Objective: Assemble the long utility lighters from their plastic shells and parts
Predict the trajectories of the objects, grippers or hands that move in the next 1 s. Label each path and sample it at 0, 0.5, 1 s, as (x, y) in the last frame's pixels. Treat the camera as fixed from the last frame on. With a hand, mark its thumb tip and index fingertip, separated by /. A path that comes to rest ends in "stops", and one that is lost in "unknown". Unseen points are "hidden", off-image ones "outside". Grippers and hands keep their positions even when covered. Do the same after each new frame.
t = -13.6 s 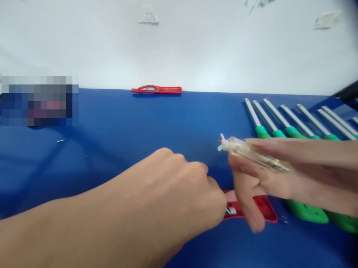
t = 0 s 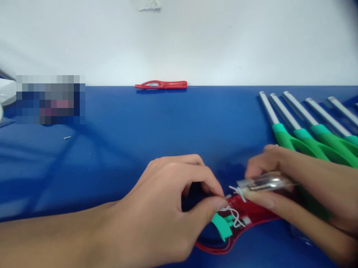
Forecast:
right hand: (231, 199)/(239, 181) (239, 197)/(249, 183) unknown

